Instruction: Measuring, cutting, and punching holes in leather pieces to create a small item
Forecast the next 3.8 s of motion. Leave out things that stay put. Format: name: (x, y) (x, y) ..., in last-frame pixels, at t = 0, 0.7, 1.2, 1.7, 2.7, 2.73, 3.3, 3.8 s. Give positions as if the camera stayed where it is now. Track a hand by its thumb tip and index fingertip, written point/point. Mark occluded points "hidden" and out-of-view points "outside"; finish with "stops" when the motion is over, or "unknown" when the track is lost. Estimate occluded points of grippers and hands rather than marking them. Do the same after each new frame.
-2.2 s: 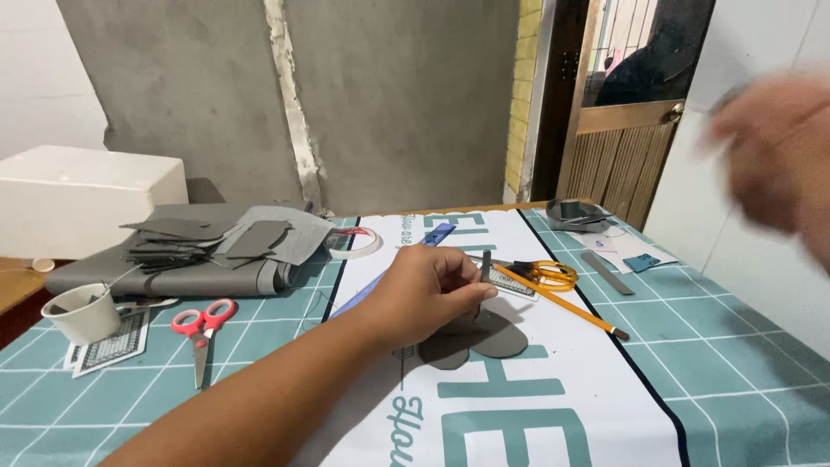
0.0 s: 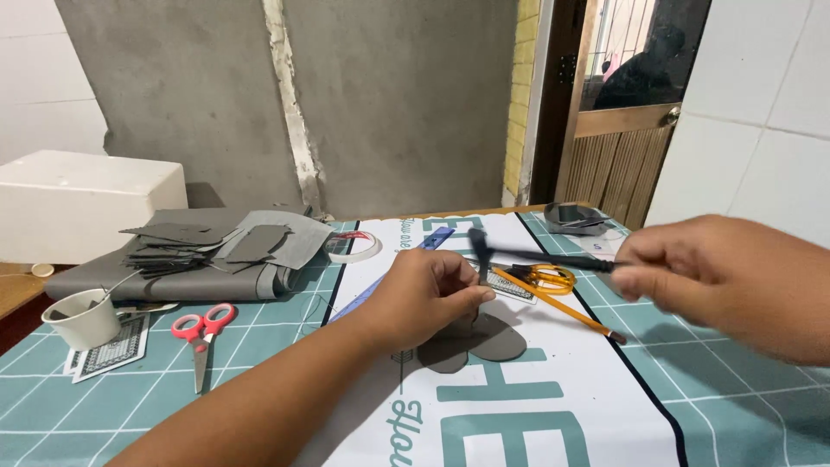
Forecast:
small black hammer: (547, 259) (784, 36) (644, 163) (559, 239) (557, 242) (557, 242) hidden hidden
right hand: (661, 235)/(633, 250) (729, 163)/(686, 173) (719, 184)/(689, 210) (644, 244)/(660, 281) (718, 165)/(748, 207) (664, 224)/(694, 264) (685, 220)/(641, 209) (688, 171)/(679, 214)

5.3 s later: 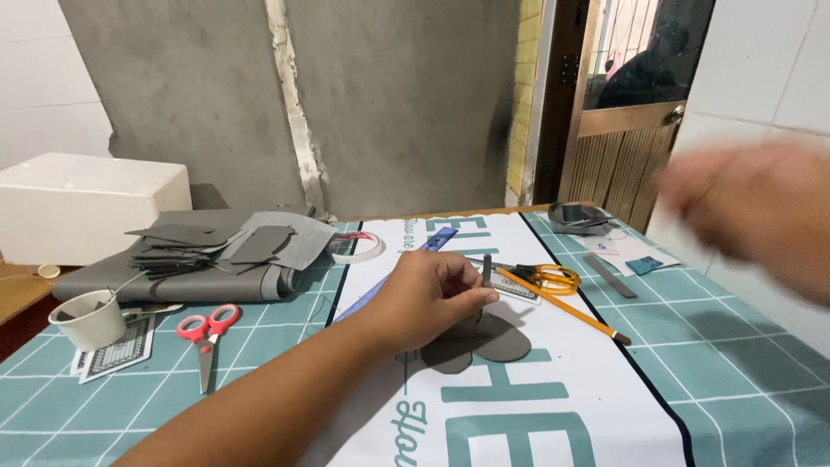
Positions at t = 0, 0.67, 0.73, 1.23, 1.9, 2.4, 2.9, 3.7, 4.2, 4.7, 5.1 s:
small black hammer: hidden hidden (553, 240) (556, 239) (571, 198) (558, 241) (558, 244) (559, 249) (558, 246) (558, 244) (631, 182)
right hand: (671, 180)/(692, 234) (720, 235)/(704, 228) (679, 248)/(667, 261) (654, 212)/(685, 261) (639, 201)/(655, 256) (635, 240)/(649, 298) (723, 199)/(747, 238) (688, 231)/(671, 212) (688, 230)/(673, 209) (683, 217)/(670, 212) (708, 201)/(687, 197)

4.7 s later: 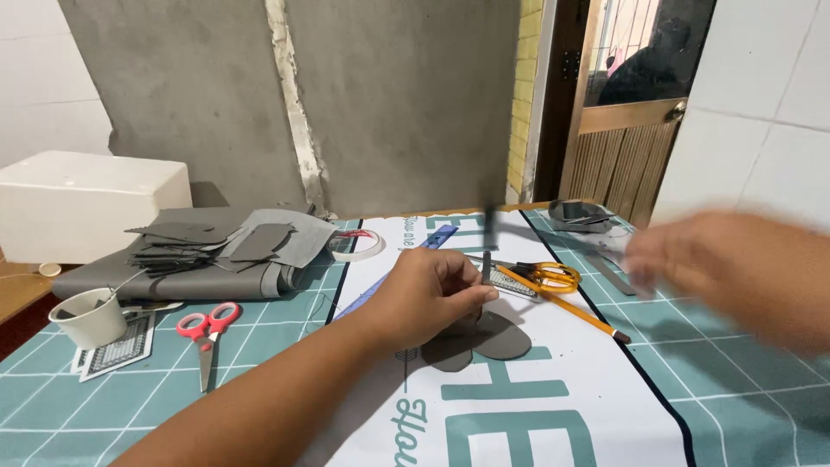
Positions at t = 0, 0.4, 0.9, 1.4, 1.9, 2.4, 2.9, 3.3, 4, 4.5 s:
small black hammer: (558, 241) (629, 180) (792, 39) (515, 235) (484, 241) (486, 234) (498, 268) (502, 267) (510, 266) (510, 266)
metal pronged stitching chisel: (485, 282) (485, 281) (487, 282) (477, 266) (441, 245) (434, 238) (469, 267) (471, 275) (492, 249) (502, 241)
gray rectangular leather piece with white strip: (459, 327) (459, 327) (459, 327) (458, 321) (455, 291) (450, 285) (450, 306) (450, 299) (457, 287) (466, 283)
left hand: (494, 296)/(471, 303) (495, 294)/(467, 302) (495, 296)/(470, 305) (487, 275)/(471, 290) (441, 230)/(444, 248) (440, 226)/(440, 244) (470, 273)/(466, 278) (476, 297)/(470, 279) (478, 341)/(461, 243) (482, 293)/(486, 281)
right hand: (683, 214)/(669, 209) (707, 198)/(686, 194) (705, 168)/(682, 215) (551, 250)/(570, 275) (514, 246)/(525, 265) (521, 244)/(531, 267) (510, 265)/(504, 268) (471, 301)/(485, 304) (483, 272)/(491, 276) (499, 251)/(491, 240)

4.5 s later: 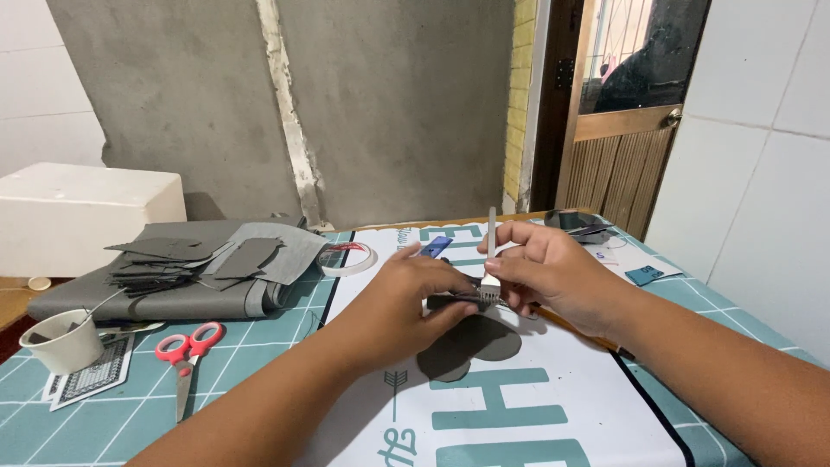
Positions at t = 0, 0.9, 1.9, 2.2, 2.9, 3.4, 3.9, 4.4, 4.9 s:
metal pronged stitching chisel: (492, 257) (483, 271) (488, 273) (489, 273) (511, 228) (506, 259) (498, 303) stops
gray rectangular leather piece with white strip: (454, 302) (460, 325) (457, 346) (456, 345) (454, 348) (449, 278) (459, 235) (394, 209) (420, 226)
needle and thin thread: hidden hidden hidden hidden hidden hidden hidden (384, 332) (401, 286)
left hand: (471, 313)/(476, 299) (481, 297)/(478, 291) (484, 314)/(483, 303) (484, 313)/(481, 302) (482, 317)/(478, 314) (464, 282)/(465, 271) (411, 241)/(419, 182) (374, 237)/(350, 152) (404, 225)/(411, 221)
right hand: (488, 268)/(481, 255) (496, 265)/(467, 258) (491, 267)/(468, 255) (489, 265)/(470, 252) (520, 242)/(526, 250) (490, 285)/(495, 273) (505, 254)/(481, 229) (461, 215)/(421, 202) (459, 226)/(425, 204)

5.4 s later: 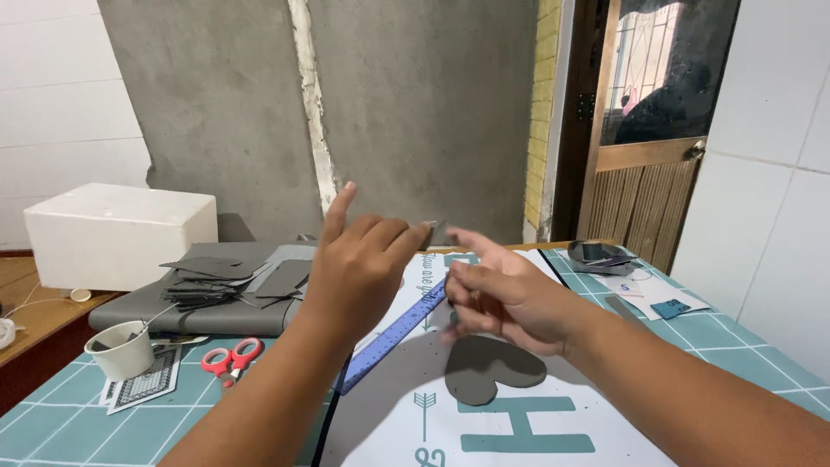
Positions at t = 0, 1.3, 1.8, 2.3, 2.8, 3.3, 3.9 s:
gray rectangular leather piece with white strip: (429, 232) (330, 250) (400, 277) (380, 267) (403, 278) (432, 277) (429, 237)
needle and thin thread: (450, 269) (563, 194) (508, 237) (525, 226) (521, 262) (488, 235) (538, 210)
left hand: (395, 232)/(419, 228) (335, 220)/(335, 235) (398, 237)/(403, 236) (367, 218)/(377, 220) (402, 234)/(405, 230) (438, 246)/(435, 243) (433, 247)/(435, 254)
right hand: (454, 265)/(442, 236) (584, 173)/(587, 177) (538, 187)/(518, 203) (540, 207)/(537, 219) (535, 209)/(530, 214) (499, 222)/(491, 222) (550, 193)/(547, 202)

